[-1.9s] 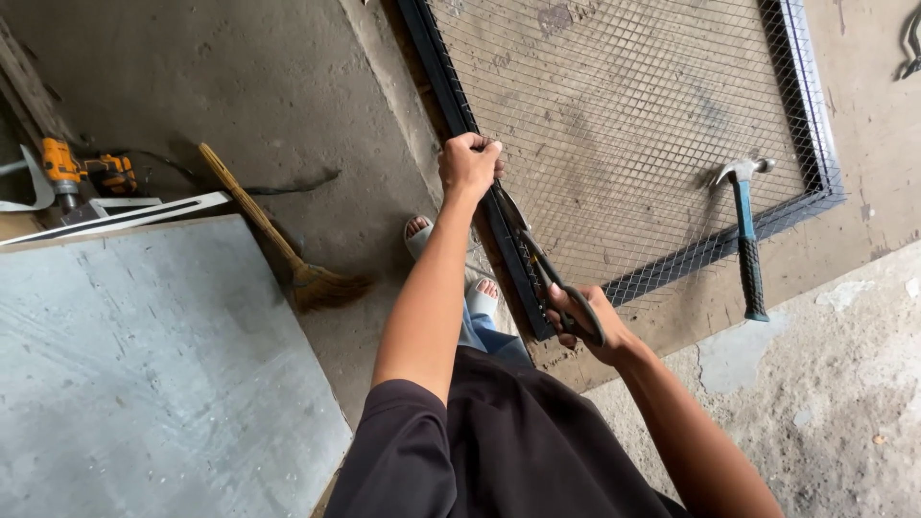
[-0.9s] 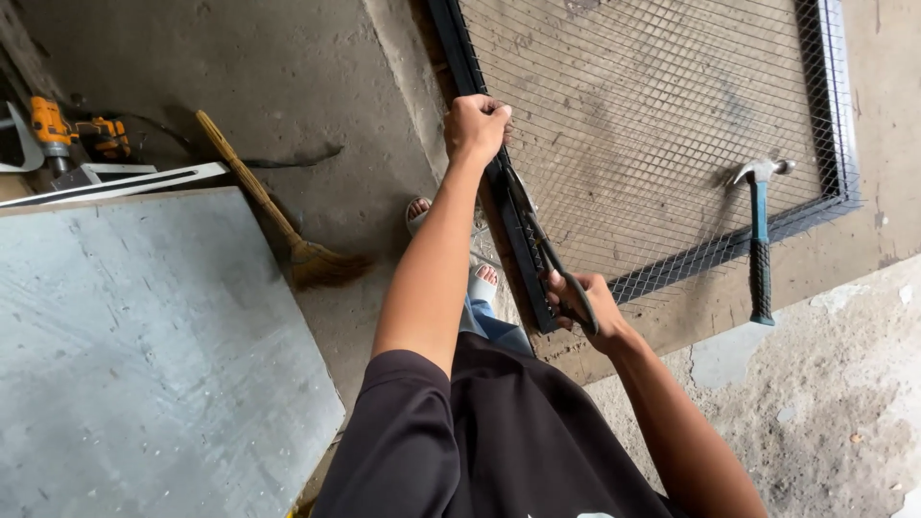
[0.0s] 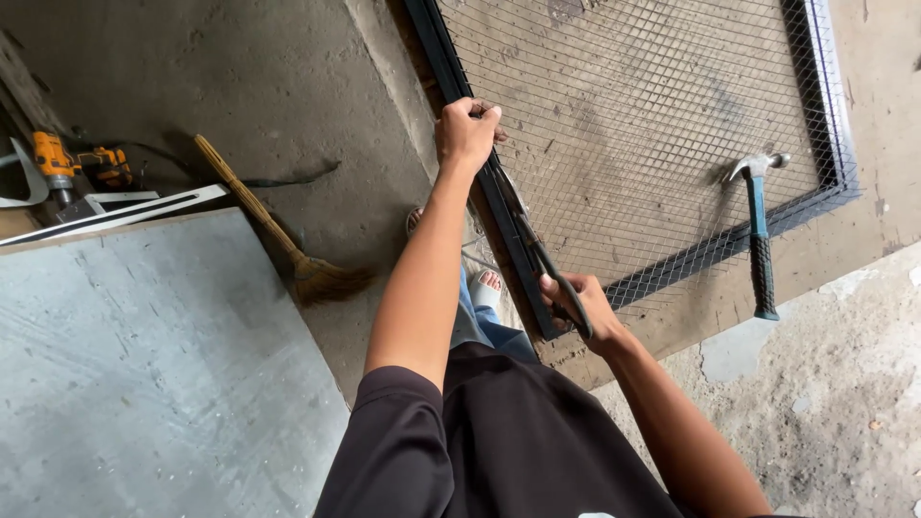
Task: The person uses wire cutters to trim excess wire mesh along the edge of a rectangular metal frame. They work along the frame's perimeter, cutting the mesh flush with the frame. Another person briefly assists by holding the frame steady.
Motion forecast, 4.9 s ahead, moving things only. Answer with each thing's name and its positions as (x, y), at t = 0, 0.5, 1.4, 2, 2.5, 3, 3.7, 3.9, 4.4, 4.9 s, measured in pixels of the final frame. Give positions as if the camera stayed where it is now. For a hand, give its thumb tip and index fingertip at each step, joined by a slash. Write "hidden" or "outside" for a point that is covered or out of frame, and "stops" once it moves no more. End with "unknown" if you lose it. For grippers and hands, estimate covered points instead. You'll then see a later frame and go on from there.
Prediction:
black metal tin snips: (543, 256) (540, 242) (537, 241) (516, 231) (529, 232) (538, 223) (527, 213) (526, 221) (519, 213) (518, 208)
left hand: (499, 111)/(498, 114) (497, 112)/(497, 114) (493, 111)/(490, 111) (442, 177)/(434, 153) (492, 103)/(474, 102) (478, 98)/(475, 99) (476, 84)/(474, 84) stops
right hand: (531, 276)/(542, 306) (535, 262)/(549, 295) (529, 261)/(548, 289) (504, 258)/(519, 280) (509, 259)/(519, 283) (521, 254)/(529, 286) (507, 246)/(513, 263) (504, 251)/(509, 261) (508, 243)/(526, 273) (503, 239)/(520, 270)

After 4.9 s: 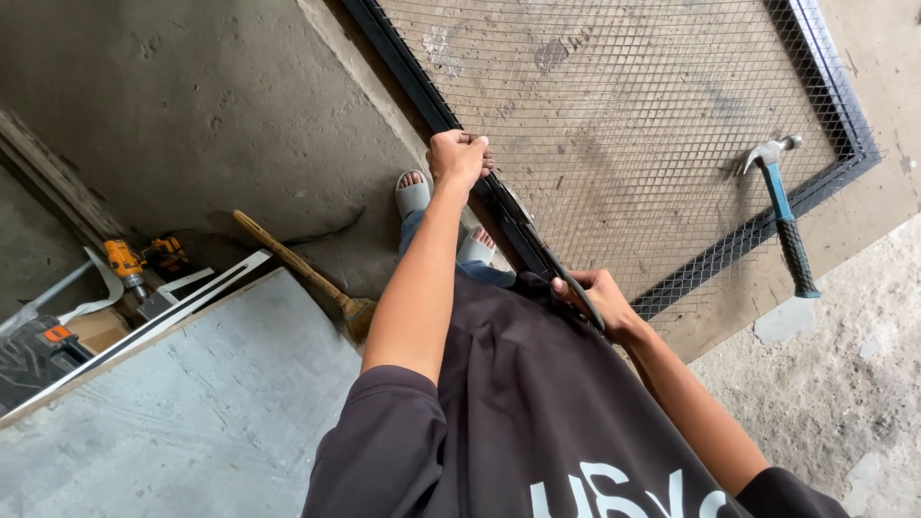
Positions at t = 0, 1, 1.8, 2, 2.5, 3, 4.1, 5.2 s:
black metal tin snips: (548, 255) (546, 249) (545, 250) (545, 250) (543, 263) (541, 242) (542, 239) (528, 217)
left hand: (485, 144)/(485, 142) (487, 141)/(484, 137) (486, 142)/(484, 137) (486, 142)/(483, 136) (481, 140)/(481, 136) (482, 138)/(481, 136) (470, 119)/(470, 116) (461, 111)/(461, 111)
right hand: (540, 286)/(561, 309) (546, 275)/(565, 296) (544, 273)/(564, 297) (543, 273)/(564, 295) (528, 295)/(551, 311) (532, 261)/(552, 288) (534, 260)/(554, 281) (526, 237)/(539, 264)

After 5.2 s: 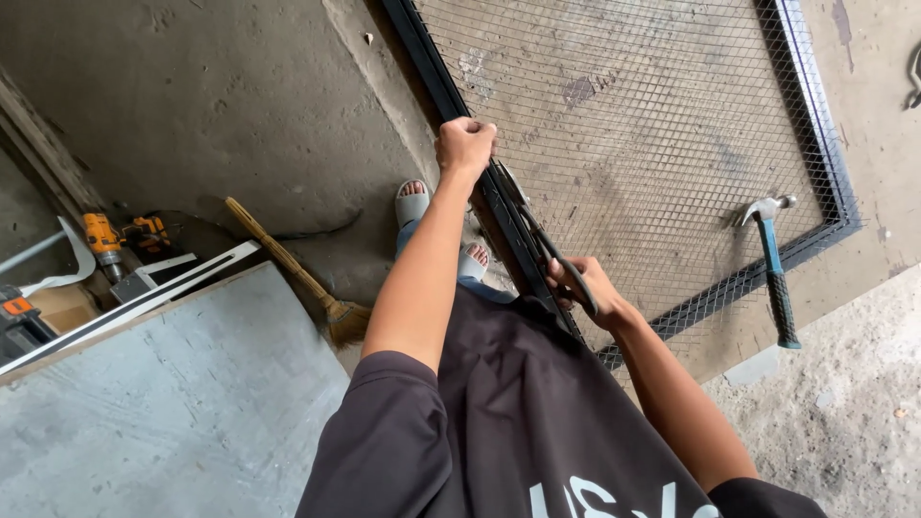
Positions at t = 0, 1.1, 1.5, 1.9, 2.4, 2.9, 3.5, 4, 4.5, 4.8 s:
black metal tin snips: (545, 242) (544, 250) (538, 245) (535, 223) (533, 221) (529, 255) (518, 202) (518, 194) stops
left hand: (488, 131)/(487, 130) (490, 124)/(491, 123) (484, 106)/(483, 106) (480, 107)/(481, 106) (478, 106)/(478, 103) (471, 103)/(466, 98) (464, 87)/(466, 89) (463, 83)/(467, 86) stops
right hand: (543, 260)/(551, 288) (534, 274)/(555, 289) (529, 267)/(545, 289) (529, 236)/(533, 267) (523, 246)/(537, 262) (527, 288)/(538, 304) (522, 233)/(537, 257) (527, 223)/(535, 250) (520, 220)/(534, 241) (499, 215)/(510, 228)

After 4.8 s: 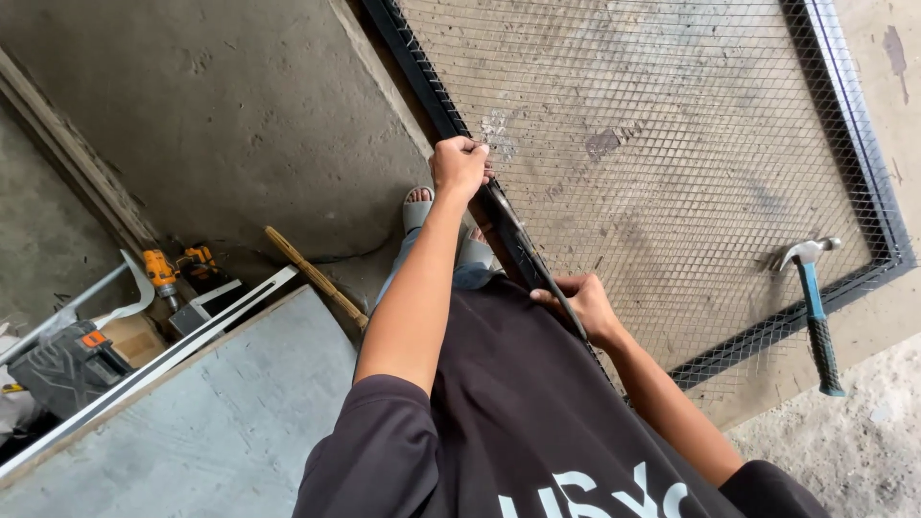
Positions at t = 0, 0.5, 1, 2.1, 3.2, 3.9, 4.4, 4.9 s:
black metal tin snips: (544, 270) (542, 256) (536, 242) (527, 227) (527, 230) (516, 216) (515, 203) (508, 189)
left hand: (483, 150)/(484, 147) (478, 134)/(479, 134) (479, 131)/(482, 130) (465, 115)/(465, 112) (461, 102)/(461, 98) (459, 100)/(461, 96) (453, 85)/(452, 79) (450, 83)/(451, 78)
right hand: (524, 294)/(535, 304) (543, 284)/(557, 308) (532, 264)/(546, 290) (528, 243)/(534, 274) (521, 250)/(531, 275) (500, 235)/(526, 255) (513, 223)/(525, 251) (510, 206)/(514, 239)

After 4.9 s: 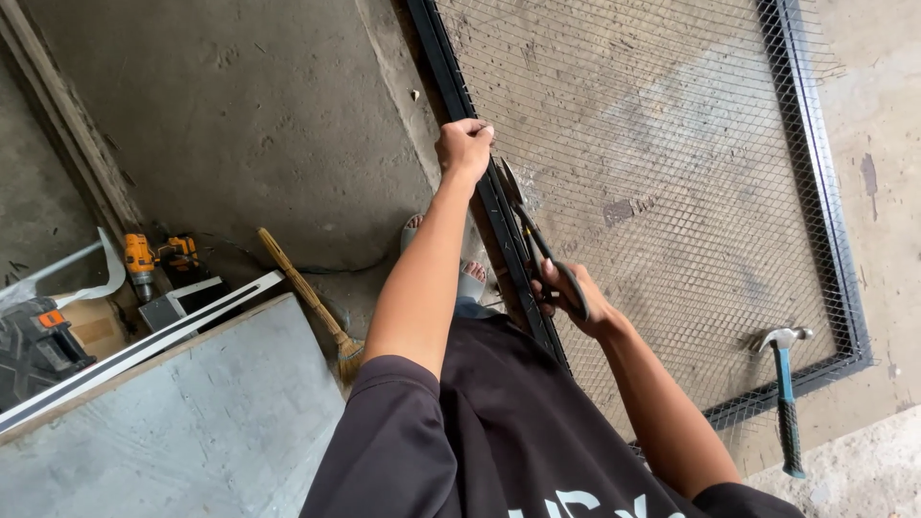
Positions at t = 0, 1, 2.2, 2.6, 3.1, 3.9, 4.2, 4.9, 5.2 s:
black metal tin snips: (538, 240) (534, 301) (523, 195) (525, 188) (521, 200) (513, 180) (511, 180) (512, 161) (510, 154)
left hand: (489, 131)/(490, 126) (481, 118)/(477, 120) (475, 90)/(477, 87) (473, 87)/(475, 84) (472, 88)/(474, 85) (471, 81)/(471, 86) (469, 82)/(469, 84) (461, 66)/(463, 65) (462, 64)/(465, 65)
right hand: (539, 257)/(535, 287) (533, 328)/(543, 350) (533, 213)/(517, 252) (536, 204)/(526, 245) (514, 233)/(533, 256) (518, 196)/(515, 235) (507, 204)/(520, 237) (512, 174)/(517, 219) (506, 164)/(511, 208)

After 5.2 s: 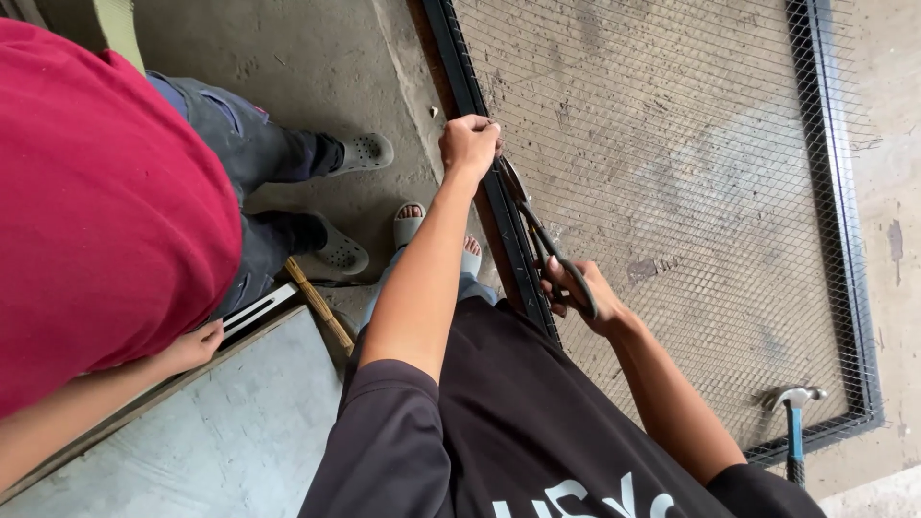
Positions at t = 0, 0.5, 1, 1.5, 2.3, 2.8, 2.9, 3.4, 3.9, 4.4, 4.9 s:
black metal tin snips: (544, 239) (538, 235) (538, 238) (543, 236) (529, 224) (531, 198) (530, 197) (526, 191) (522, 197) (519, 188) (533, 225)
left hand: (495, 129)/(497, 127) (491, 123)/(493, 119) (492, 122)/(494, 120) (490, 117)/(493, 114) (488, 105)/(487, 103) (488, 82)/(485, 87) (487, 84)/(483, 82) (483, 84)/(483, 84) (482, 87)/(482, 87) (487, 82)/(486, 83) (492, 100)/(487, 81)
right hand: (541, 252)/(542, 289) (539, 252)/(537, 287) (529, 261)/(542, 289) (538, 253)/(544, 288) (517, 252)/(537, 271) (531, 211)/(533, 251) (533, 208)/(529, 248) (523, 196)/(525, 237) (505, 222)/(527, 248) (527, 198)/(511, 245) (538, 272)/(502, 250)

